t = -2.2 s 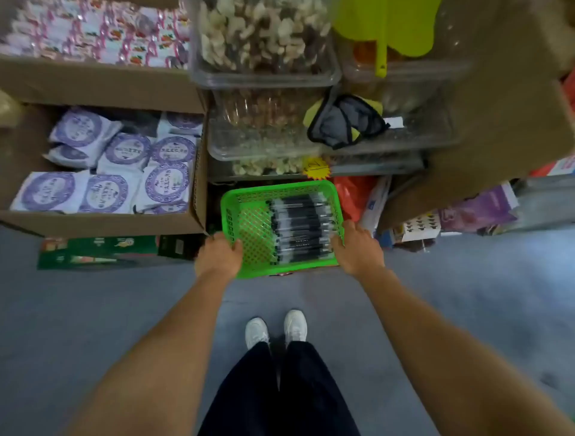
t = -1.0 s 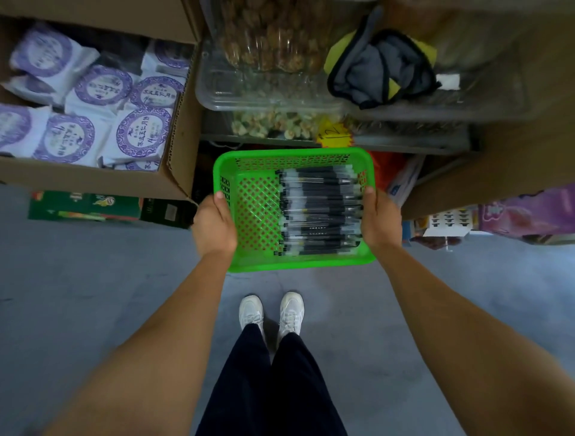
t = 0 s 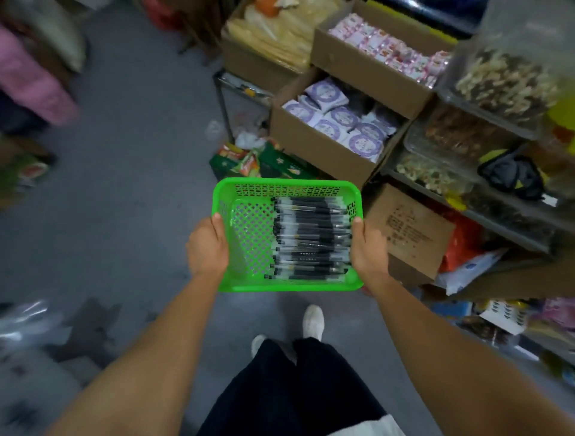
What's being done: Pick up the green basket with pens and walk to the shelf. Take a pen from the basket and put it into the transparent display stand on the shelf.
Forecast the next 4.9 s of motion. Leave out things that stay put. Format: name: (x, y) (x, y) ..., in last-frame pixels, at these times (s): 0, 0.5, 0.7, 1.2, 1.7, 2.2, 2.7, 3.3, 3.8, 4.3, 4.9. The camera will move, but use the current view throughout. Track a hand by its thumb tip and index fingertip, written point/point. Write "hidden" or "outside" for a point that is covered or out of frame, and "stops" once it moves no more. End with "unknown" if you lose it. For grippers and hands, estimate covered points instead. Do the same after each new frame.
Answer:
green plastic basket: (288, 235) (156, 143) (121, 81) (59, 18) outside outside outside outside outside outside outside
left hand: (213, 213)/(213, 229) (78, 147)/(91, 170) (47, 94)/(62, 120) (5, 26)/(20, 53) outside outside outside outside outside outside outside
right hand: (357, 216)/(352, 239) (231, 118)/(235, 140) (197, 64)/(202, 87) (135, 18)/(140, 38) outside outside outside outside outside outside outside

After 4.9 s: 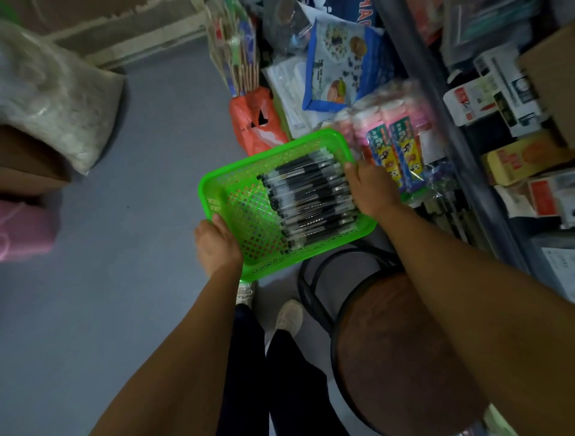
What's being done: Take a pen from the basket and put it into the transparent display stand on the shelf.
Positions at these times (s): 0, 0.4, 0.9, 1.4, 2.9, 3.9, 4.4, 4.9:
green plastic basket: (287, 205) (305, 194) stops
bunch of black pens: hidden hidden (323, 177) (324, 177) (400, 201) outside hidden hidden
left hand: (210, 216)/(211, 227) (274, 208)/(266, 191) (311, 188)/(299, 159) (313, 196)/(300, 167) (375, 215)/(376, 185) unknown
right hand: (349, 160)/(355, 173) (368, 159)/(373, 164) (372, 182)/(371, 175) (370, 184)/(370, 181) (469, 245)/(463, 246) unknown

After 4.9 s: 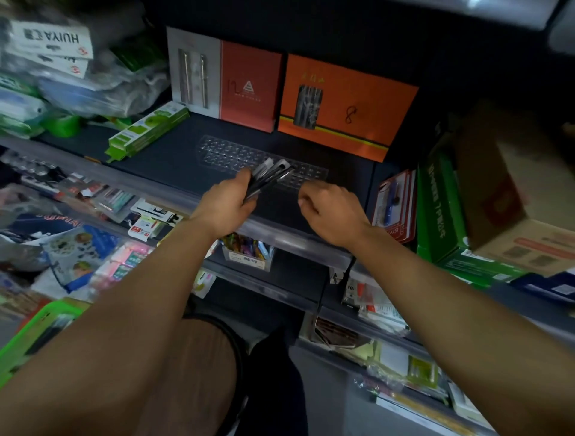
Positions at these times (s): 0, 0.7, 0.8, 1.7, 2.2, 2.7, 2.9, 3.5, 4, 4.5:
bunch of black pens: (265, 179) (251, 170) (252, 169) (256, 134) (237, 115) (215, 109) (218, 108) (231, 99) (245, 112) (272, 118)
left hand: (255, 197)/(249, 180) (241, 190)/(234, 180) (242, 190)/(234, 179) (243, 151)/(238, 140) (230, 126)/(227, 119) (206, 126)/(210, 115) (214, 124)/(216, 117) (232, 115)/(229, 115) (248, 125)/(247, 123) (271, 134)/(272, 133)
right hand: (303, 195)/(303, 197) (299, 187)/(301, 192) (300, 185)/(302, 190) (305, 146)/(308, 151) (279, 124)/(282, 127) (243, 128)/(245, 130) (257, 128)/(258, 131) (250, 74)/(256, 73) (251, 96)/(257, 96) (319, 83)/(316, 83)

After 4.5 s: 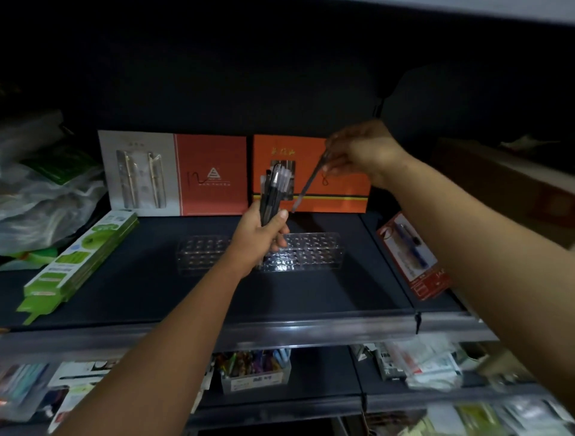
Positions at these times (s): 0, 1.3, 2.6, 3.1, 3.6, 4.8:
bunch of black pens: (274, 195) (303, 207) (292, 204) (279, 213) (283, 223) (293, 226)
black gel pen: (310, 181) (335, 215) stops
black gel pen: hidden hidden hidden (309, 204) (342, 205) (349, 213)
left hand: (284, 211)/(284, 209) (313, 222)/(310, 226) (303, 222)/(303, 223) (288, 227)/(291, 229) (284, 236)/(284, 237) (293, 239)/(293, 238)
right hand: (328, 147)/(327, 148) (331, 192)/(335, 194) (311, 183)/(314, 182) (321, 178)/(324, 179) (353, 175)/(352, 175) (359, 187)/(357, 187)

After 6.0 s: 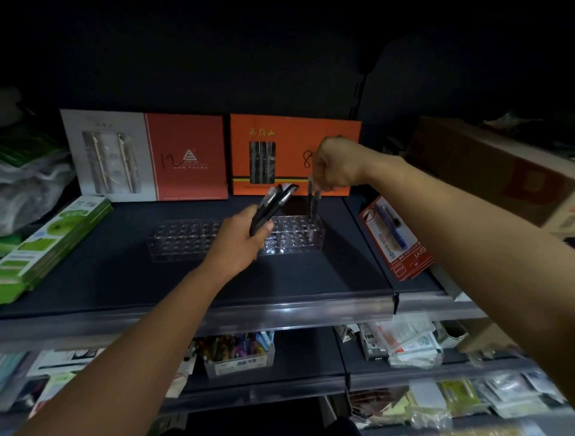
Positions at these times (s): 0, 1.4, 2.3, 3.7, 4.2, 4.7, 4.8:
bunch of black pens: (270, 209) (274, 195) (272, 205) (273, 208) (273, 206) (274, 196) (271, 195)
black gel pen: hidden (293, 180) (330, 188) (318, 213) (314, 210) stops
left hand: (271, 221)/(270, 222) (280, 209)/(279, 211) (276, 216)/(274, 221) (277, 219)/(275, 226) (276, 219)/(276, 223) (283, 212)/(284, 217) (282, 210)/(283, 215)
right hand: (325, 187)/(320, 189) (313, 153)/(314, 155) (333, 154)/(343, 155) (313, 190)/(327, 185) (310, 188)/(324, 179) (295, 178)/(294, 175) (295, 176)/(295, 174)

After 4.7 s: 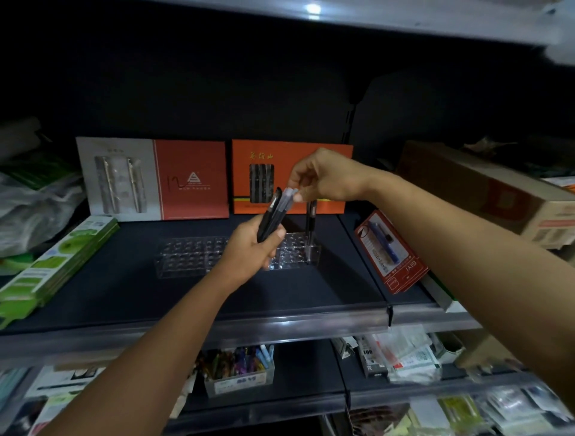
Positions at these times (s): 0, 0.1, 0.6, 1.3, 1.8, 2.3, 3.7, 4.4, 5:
bunch of black pens: (273, 215) (271, 214) (253, 216) (251, 220) (255, 221) (256, 220) (263, 217) (257, 220) (259, 223)
black gel pen: (282, 207) (280, 205) (283, 193) (298, 206) (302, 210) (302, 220) (300, 216) stops
black gel pen: hidden hidden hidden hidden hidden hidden (283, 202) (305, 200) (308, 211)
left hand: (282, 229)/(282, 234) (281, 228)/(281, 232) (260, 229)/(260, 233) (257, 231)/(255, 239) (260, 233)/(258, 240) (262, 232)/(259, 239) (277, 230)/(271, 239) (265, 229)/(257, 240) (268, 233)/(259, 243)
right hand: (293, 198)/(292, 196) (292, 196)/(293, 195) (303, 162)/(308, 165) (299, 179)/(308, 179) (302, 185)/(308, 184) (301, 205)/(308, 201) (299, 175)/(299, 177) (315, 169)/(311, 167) (317, 181)/(309, 182)

